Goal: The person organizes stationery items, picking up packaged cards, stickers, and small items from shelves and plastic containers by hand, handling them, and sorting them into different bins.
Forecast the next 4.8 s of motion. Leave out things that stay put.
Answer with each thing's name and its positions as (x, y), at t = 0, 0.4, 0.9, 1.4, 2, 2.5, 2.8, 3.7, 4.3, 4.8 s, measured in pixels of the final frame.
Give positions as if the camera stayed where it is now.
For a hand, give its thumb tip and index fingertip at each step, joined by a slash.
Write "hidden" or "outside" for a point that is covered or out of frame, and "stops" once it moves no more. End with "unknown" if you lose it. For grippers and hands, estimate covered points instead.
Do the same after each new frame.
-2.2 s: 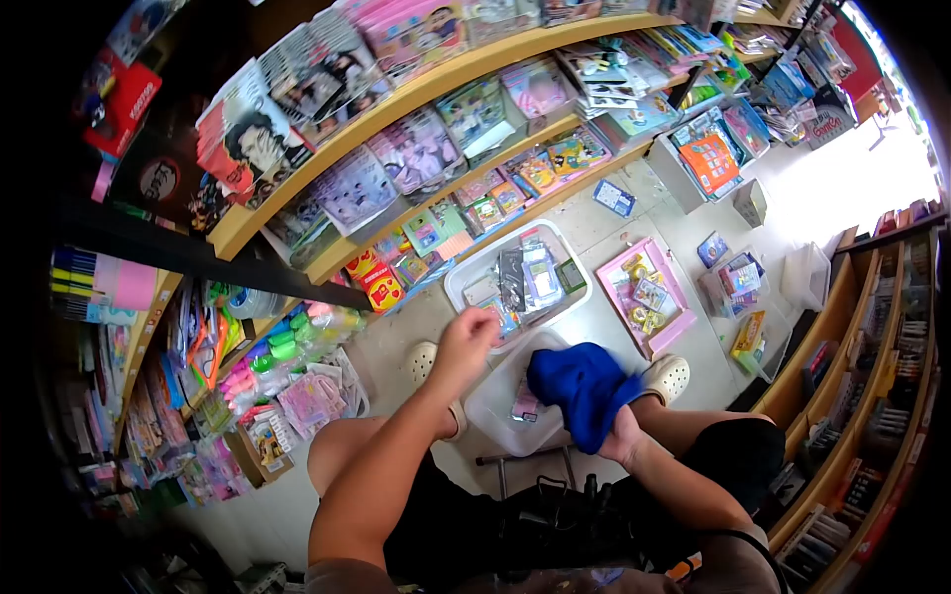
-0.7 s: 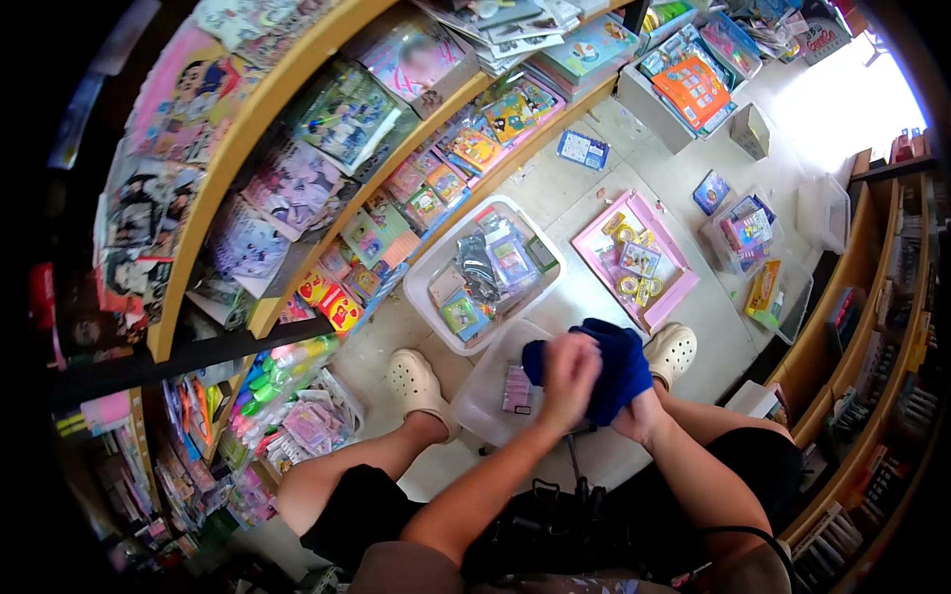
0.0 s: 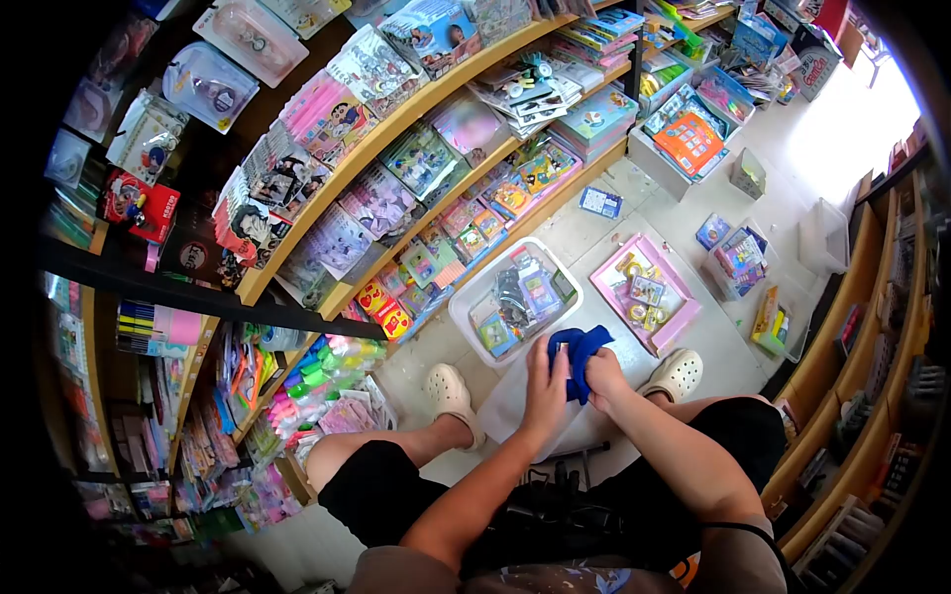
blue cloth: (580, 356) (579, 344) (574, 349) (555, 359) (552, 362) (553, 360) (551, 357) (562, 361) stops
small pink card packet: hidden hidden (548, 359) (494, 347) (447, 337) (392, 282) (400, 276) hidden hidden hidden
left hand: (561, 355)/(548, 336) (567, 356)/(574, 345) (536, 352)/(547, 336) (468, 339)/(494, 319) (452, 339)/(447, 327) (400, 284)/(395, 283) (417, 283)/(413, 281) (422, 267)/(419, 268) (419, 265)/(418, 260) (424, 265)/(423, 261)
right hand: (570, 349)/(564, 347) (565, 361)/(563, 356) (563, 347)/(553, 345) (556, 337)/(545, 342) (561, 347)/(550, 348) (570, 338)/(556, 339) (566, 346)/(555, 342) (573, 355)/(566, 355) (578, 362)/(570, 358) (582, 365)/(570, 359)

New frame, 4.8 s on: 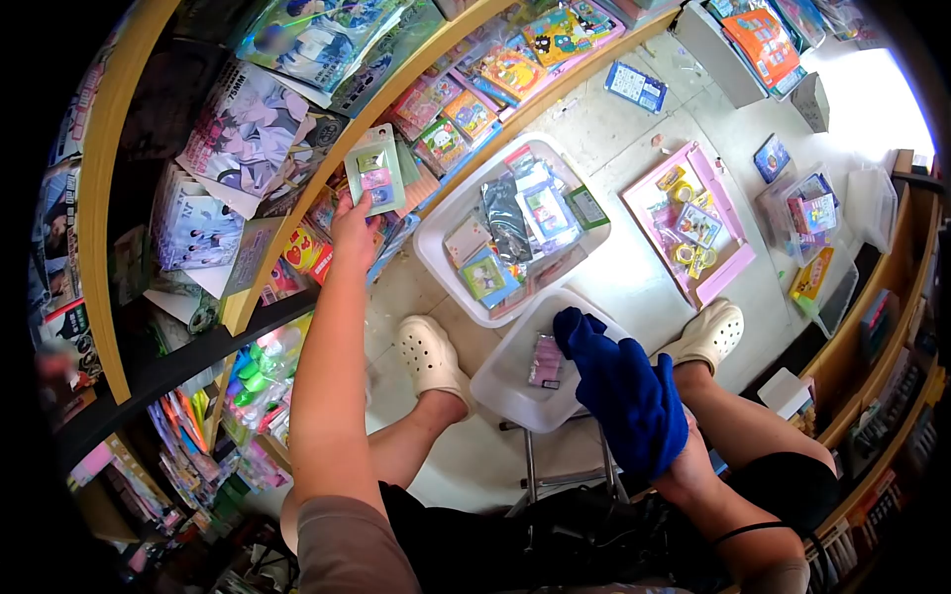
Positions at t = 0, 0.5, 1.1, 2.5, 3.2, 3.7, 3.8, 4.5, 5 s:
blue cloth: (630, 398) (631, 392) (632, 382) (653, 372) (637, 406) (672, 397) (661, 410) (648, 407) (638, 492)
pale green carded packet: (376, 171) (343, 180) (349, 150) stops
purple card packet: (545, 208) (545, 208) (545, 208) (540, 226) (603, 371) (650, 511) (639, 517) (644, 527) (614, 534)
left hand: (367, 194)/(365, 186) (335, 189)/(331, 187) (341, 181)/(338, 182) (547, 238)/(546, 225) (637, 429)/(674, 392) (669, 441)/(690, 418) (650, 437)/(678, 412) (622, 492)/(670, 426) (539, 516)/(605, 390)
right hand: (655, 413)/(630, 384) (652, 406)/(631, 395) (652, 395)/(637, 390) (682, 374)/(659, 362) (633, 411)/(631, 374) (695, 394)/(659, 373) (672, 407)/(644, 383) (664, 385)/(648, 390) (616, 496)/(620, 474)

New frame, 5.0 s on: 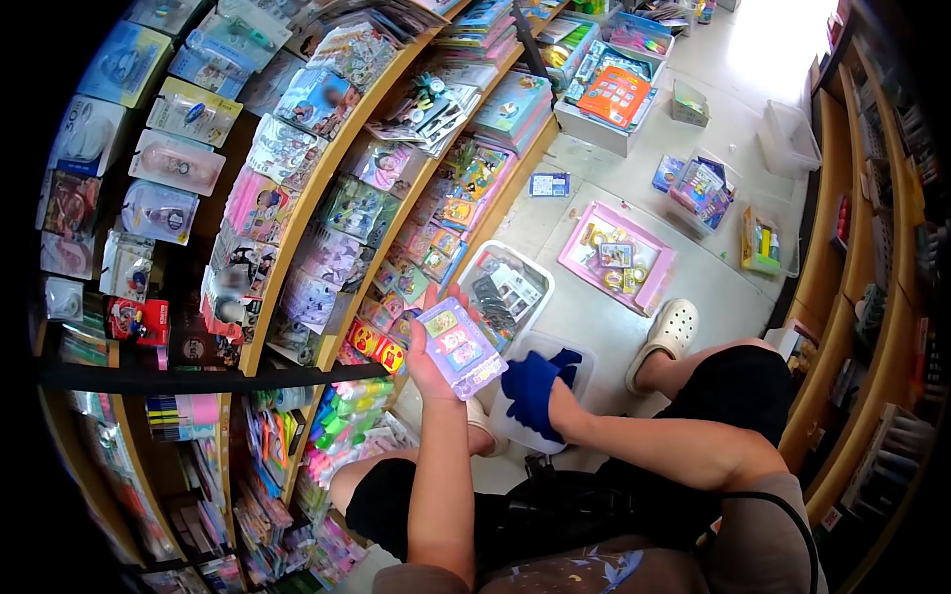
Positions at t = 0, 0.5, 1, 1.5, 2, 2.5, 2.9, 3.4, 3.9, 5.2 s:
blue cloth: (533, 389) (530, 355) (538, 338) (531, 358) (540, 355) (544, 350) (555, 353) (556, 343) (563, 357) (554, 324)
purple card packet: (458, 349) (482, 350) (544, 383) (495, 335) (456, 312) (389, 284) (386, 273) stops
photo sticker sheet pack: (513, 288) (513, 288) (513, 288) (513, 288) (513, 288) (513, 288) (513, 288) (521, 283) (521, 283) (548, 391)
left hand: (410, 317)/(436, 287) (434, 324)/(463, 291) (532, 353)/(498, 323) (496, 343)/(472, 321) (458, 329)/(457, 324) (383, 286)/(381, 287) (397, 288)/(389, 287) (521, 297)/(506, 273) (507, 283)/(503, 277) (530, 364)/(550, 350)
right hand: (512, 386)/(511, 372) (519, 357)/(522, 354) (531, 317)/(504, 328) (514, 358)/(512, 348) (531, 343)/(529, 347) (546, 344)/(546, 342) (553, 361)/(556, 345) (550, 350)/(556, 346) (563, 365)/(558, 349) (544, 330)/(552, 321)

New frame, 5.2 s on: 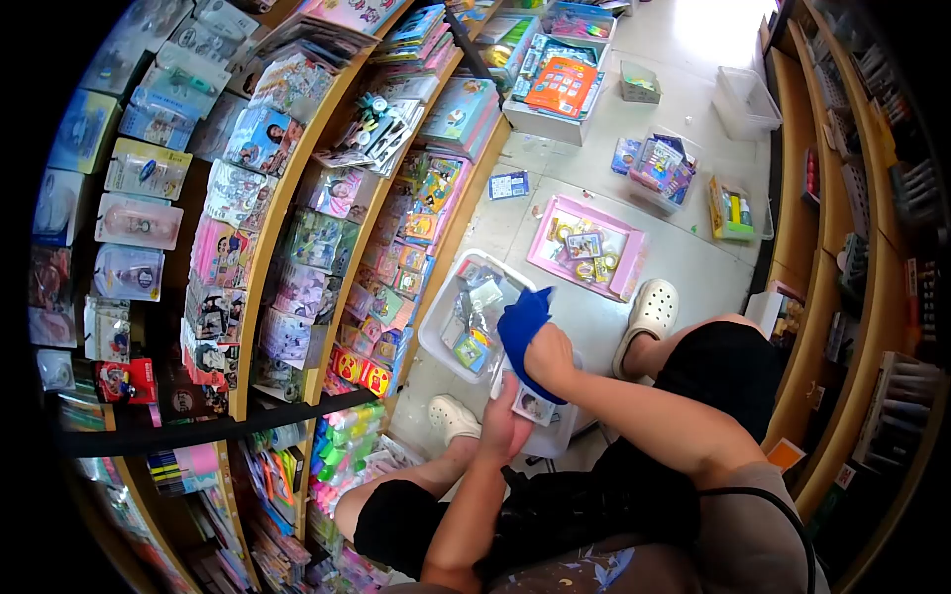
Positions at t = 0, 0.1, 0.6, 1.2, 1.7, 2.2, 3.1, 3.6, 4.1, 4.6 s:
blue cloth: (525, 327) (533, 326) (512, 344) (531, 329) (518, 350) (528, 357) (526, 347) (530, 347) stops
photo sticker sheet pack: (528, 395) (522, 391) (479, 351) (513, 389) (460, 395) (494, 370) (368, 336) (331, 324) (331, 318) hidden
left hand: (505, 372)/(524, 354) (492, 379)/(516, 362) (471, 353)/(450, 340) (484, 350)/(517, 337) (421, 376)/(459, 353) (477, 373)/(478, 361) (324, 345)/(317, 352) (333, 333)/(328, 339) (333, 330)/(324, 344) (468, 311)/(455, 307)
right hand: (515, 335)/(523, 324) (510, 317)/(517, 316) (483, 336)/(462, 352) (510, 330)/(511, 322) (493, 353)/(491, 361) (520, 367)/(520, 363) (526, 360)/(518, 331) (528, 356)/(524, 334) (523, 350)/(529, 333) (528, 361)/(521, 328)

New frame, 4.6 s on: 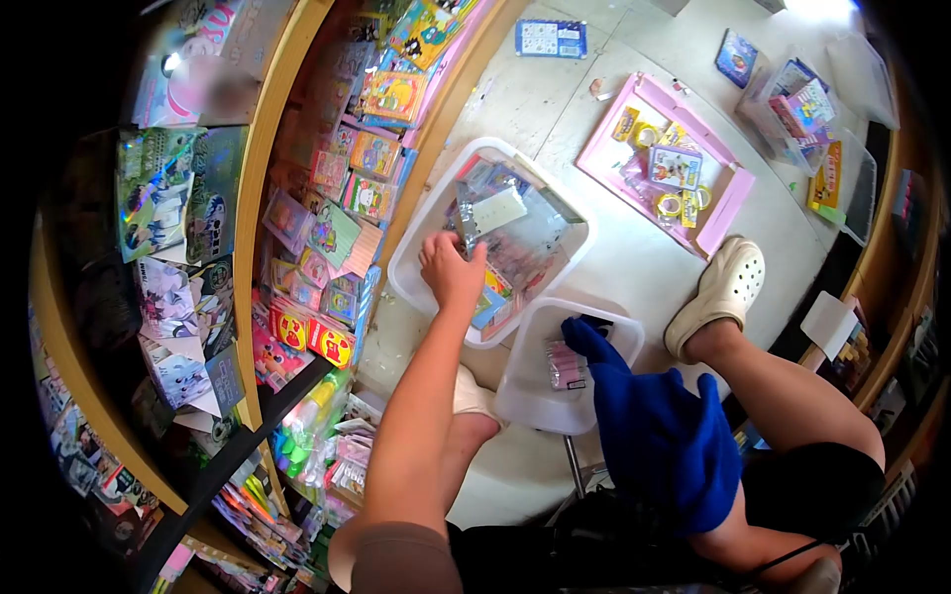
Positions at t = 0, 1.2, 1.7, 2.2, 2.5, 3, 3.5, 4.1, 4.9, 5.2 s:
blue cloth: (666, 438) (663, 510) (667, 475) (689, 510) (584, 534) (655, 434) (683, 529) (696, 563) (680, 481) (683, 541)
long black packet: (467, 226) (541, 510) (586, 468) (490, 444) (541, 482) (620, 533) (562, 499) (563, 520) (568, 499) (582, 528)
left hand: (477, 248)/(455, 240) (495, 555)/(523, 563) (536, 504)/(520, 462) (370, 456)/(481, 393) (568, 480)/(615, 403) (650, 540)/(677, 482) (544, 535)/(574, 480) (578, 552)/(582, 522) (576, 541)/(513, 517) (589, 560)/(619, 547)
right hand: (644, 449)/(644, 394) (643, 524)/(629, 515) (652, 479)/(639, 468) (649, 529)/(647, 492) (563, 587)/(564, 546) (649, 395)/(613, 394) (702, 506)/(578, 495) (621, 590)/(583, 575) (604, 497)/(602, 459) (601, 553)/(627, 539)

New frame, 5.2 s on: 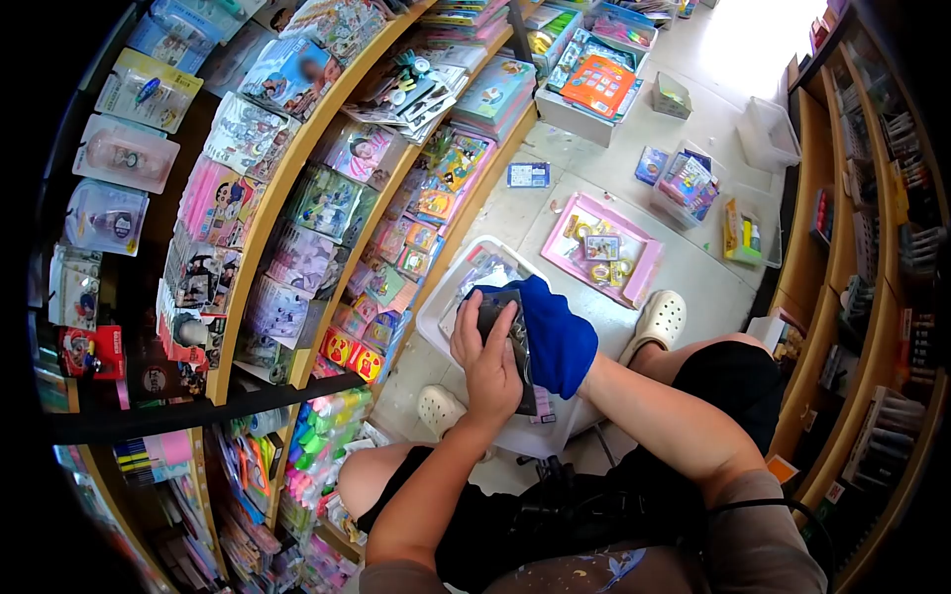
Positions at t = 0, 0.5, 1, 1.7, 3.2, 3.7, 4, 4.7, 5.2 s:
blue cloth: (554, 333) (534, 374) (516, 390) (492, 427) (536, 403) (500, 419) (484, 422) (526, 346) (549, 358)
long black packet: (508, 347) (470, 318) (452, 338) (419, 374) (410, 509) (360, 476) stops
left hand: (507, 341)/(511, 306) (468, 320)/(433, 300) (421, 346)/(376, 332) (378, 408)/(333, 400) (397, 513)/(400, 511) (402, 486)/(413, 482) (387, 456)/(391, 456) (469, 350)/(462, 336) (478, 353)/(460, 333)
right hand: (513, 340)/(512, 296) (484, 377)/(487, 344) (471, 387)/(464, 377) (451, 426)/(445, 419) (504, 411)/(508, 403) (476, 435)/(479, 418) (456, 441)/(457, 427) (511, 353)/(502, 335) (534, 362)/(526, 343)

